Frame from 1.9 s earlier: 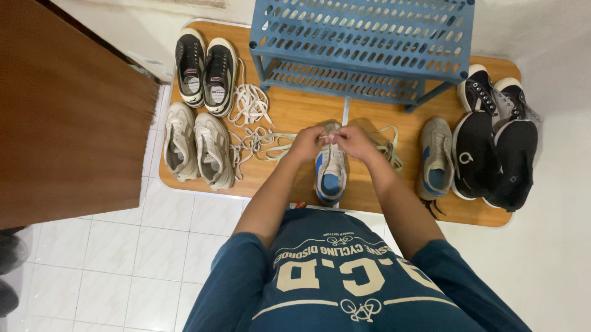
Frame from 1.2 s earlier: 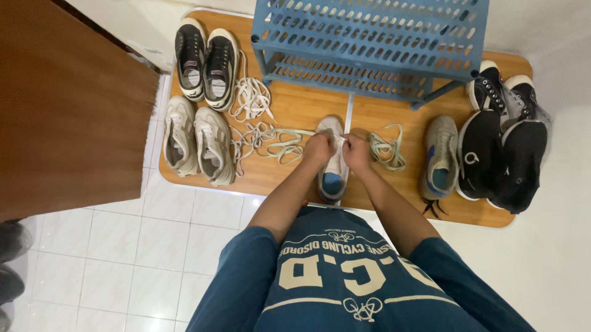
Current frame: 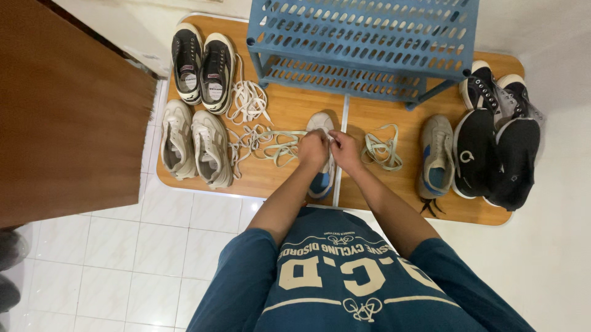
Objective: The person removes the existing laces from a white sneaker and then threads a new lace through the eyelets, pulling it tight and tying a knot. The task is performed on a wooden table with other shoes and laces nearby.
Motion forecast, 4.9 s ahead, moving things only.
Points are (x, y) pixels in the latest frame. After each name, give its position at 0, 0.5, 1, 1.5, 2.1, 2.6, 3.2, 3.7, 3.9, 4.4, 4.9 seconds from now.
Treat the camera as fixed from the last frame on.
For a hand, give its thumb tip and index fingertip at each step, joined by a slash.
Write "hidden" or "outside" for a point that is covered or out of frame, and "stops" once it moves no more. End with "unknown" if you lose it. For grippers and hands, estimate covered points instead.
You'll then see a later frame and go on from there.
pale cream flat shoelace: (292, 146) (291, 144) (291, 145) (296, 147) (299, 149) (306, 145) (306, 145) (313, 143) (313, 142) (314, 143) (322, 141)
left hand: (325, 138)/(323, 139) (324, 138)/(323, 137) (324, 140)/(321, 131) (332, 162)/(337, 147) (324, 172)/(328, 160) (317, 169)/(321, 162) (318, 168)/(323, 160) (315, 166)/(319, 159) (316, 168)/(322, 157) (320, 171)/(327, 162) (319, 170)/(322, 164)
right hand: (333, 142)/(329, 132) (333, 145)/(330, 134) (333, 146)/(331, 136) (338, 136)/(338, 136) (338, 139)/(339, 141) (388, 122)/(384, 123) (344, 144)/(346, 143) (402, 138)/(406, 138) (381, 135)/(394, 125) (357, 138)/(358, 137) (385, 139)/(394, 134)

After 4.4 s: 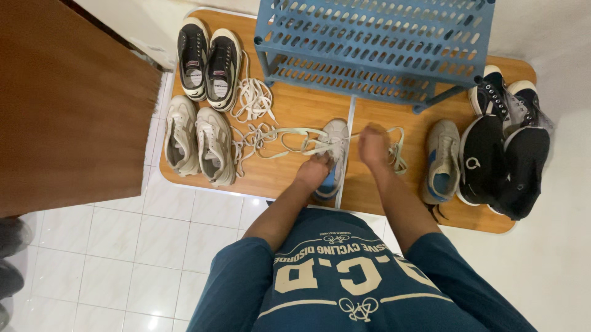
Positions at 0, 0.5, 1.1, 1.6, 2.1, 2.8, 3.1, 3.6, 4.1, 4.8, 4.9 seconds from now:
pale cream flat shoelace: (319, 140) (327, 139) (334, 136) (339, 136) (341, 135) (323, 137) (312, 133) (314, 129) (338, 126) (331, 126) (329, 126)
left hand: (324, 168)/(330, 159) (323, 167)/(326, 162) (327, 133)/(326, 115) (321, 137)/(324, 127) (320, 138)/(323, 121) (310, 133)/(309, 128) (276, 127)/(273, 125) (273, 123)/(267, 122) (326, 128)/(322, 129) (306, 117)/(315, 105) (314, 111)/(323, 98)
right hand: (362, 136)/(364, 136) (391, 138)/(400, 134) (347, 137)/(347, 134) (370, 134)/(370, 136) (400, 134)/(409, 127) (344, 147)/(345, 132) (345, 146)/(345, 131) (351, 140)/(361, 125) (355, 127)/(350, 125) (371, 110)/(366, 109) (357, 112)/(352, 111)

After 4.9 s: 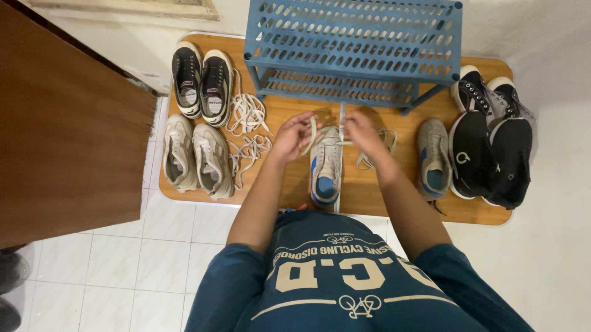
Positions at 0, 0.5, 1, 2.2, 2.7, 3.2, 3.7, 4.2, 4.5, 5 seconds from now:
pale cream flat shoelace: (321, 138) (329, 135) (329, 134) (338, 133) (343, 132) (332, 114) (333, 123) (336, 141) (327, 121) (332, 134)
left hand: (306, 125)/(313, 112) (321, 135)/(319, 131) (315, 130)/(320, 120) (335, 126)/(336, 122) (341, 121)/(342, 123) (328, 96)/(335, 98) (333, 113)/(340, 118) (331, 118)/(330, 134) (325, 100)/(331, 104) (333, 119)/(334, 124)
right hand: (347, 124)/(343, 123) (331, 129)/(330, 134) (342, 123)/(333, 122) (339, 119)/(338, 115) (347, 116)/(343, 112) (333, 119)/(326, 121) (334, 122)/(329, 129) (336, 124)/(330, 130) (329, 130)/(326, 138) (331, 131)/(330, 138)

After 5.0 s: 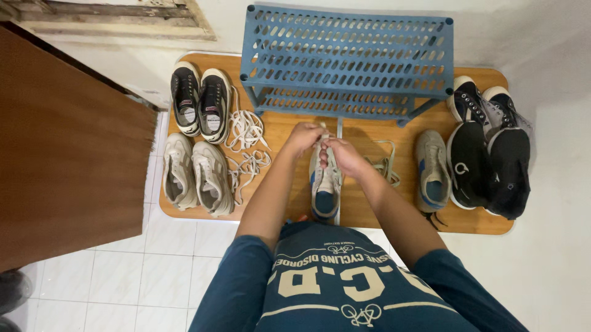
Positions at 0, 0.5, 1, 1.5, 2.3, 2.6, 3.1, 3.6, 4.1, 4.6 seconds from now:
pale cream flat shoelace: (326, 144) (327, 150) (330, 146) (326, 136) (321, 128) (313, 120) (308, 127) (310, 126) (312, 127) (308, 133)
left hand: (326, 129)/(327, 134) (330, 132)/(327, 146) (327, 126)/(327, 134) (326, 127)/(326, 134) (318, 110)/(324, 113) (303, 120)/(317, 125) (324, 172)/(316, 153) (320, 161)/(319, 155) (311, 160)/(316, 147) (310, 162)/(308, 156)
right hand: (325, 142)/(323, 148) (327, 140)/(322, 145) (329, 138)/(323, 143) (329, 137)/(323, 142) (326, 139)/(323, 145) (324, 135)/(323, 142) (316, 124)/(316, 130) (319, 121)/(320, 129) (325, 123)/(325, 130) (320, 151)/(319, 151)

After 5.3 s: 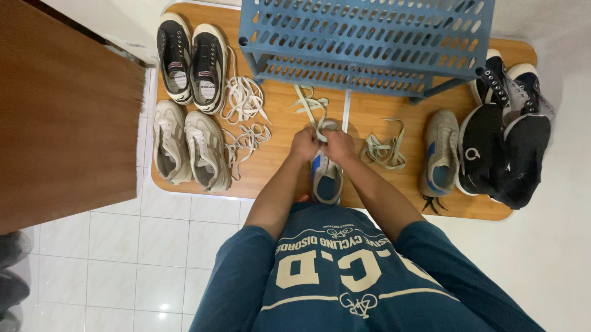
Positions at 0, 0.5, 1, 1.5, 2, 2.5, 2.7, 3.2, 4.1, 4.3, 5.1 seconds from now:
pale cream flat shoelace: (313, 113) (314, 114) (323, 96) (326, 93) (317, 104) (311, 114) (308, 113) (314, 123) (309, 125) (319, 124) (325, 133)
left hand: (317, 140)/(315, 137) (318, 136)/(312, 129) (332, 156)/(318, 145) (342, 121)/(343, 121) (314, 100)/(318, 108) (289, 128)/(269, 126) (329, 131)/(329, 135) (282, 104)/(289, 106) (271, 115)/(275, 115) (267, 118)/(271, 116) (316, 141)/(315, 137)
right hand: (323, 144)/(322, 136) (324, 140)/(326, 134) (330, 80)/(327, 87) (335, 73)/(329, 81) (331, 126)/(330, 126) (365, 115)/(360, 118) (349, 128)/(345, 128) (358, 151)/(357, 150) (356, 137)/(353, 134) (375, 128)/(373, 127) (364, 125)/(362, 124)

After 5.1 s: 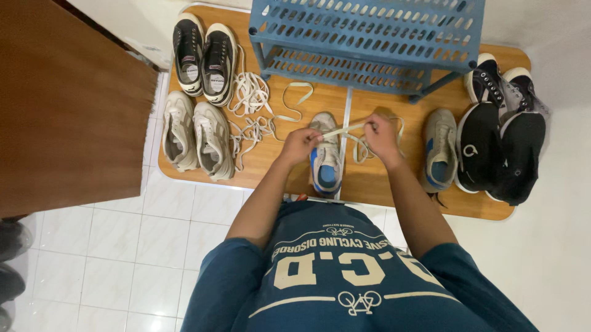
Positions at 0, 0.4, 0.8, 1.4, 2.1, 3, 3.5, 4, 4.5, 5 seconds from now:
pale cream flat shoelace: (331, 132) (328, 128) (330, 130) (326, 130) (318, 131) (316, 132) (319, 132) (318, 134) (317, 135) (311, 133)
left hand: (322, 139)/(321, 136) (306, 137)/(306, 139) (328, 147)/(328, 146) (326, 150)/(311, 143) (315, 144)/(318, 136) (325, 151)/(318, 140) (317, 140)/(316, 138) (310, 140)/(310, 141) (292, 145)/(294, 145) (281, 155)/(274, 154)
right hand: (369, 125)/(367, 125) (378, 120)/(383, 116) (327, 145)/(326, 138) (340, 134)/(342, 132) (328, 137)/(330, 136) (329, 140)/(327, 139) (327, 140)/(327, 139) (328, 140)/(334, 127) (336, 140)/(344, 138) (338, 140)/(344, 133)

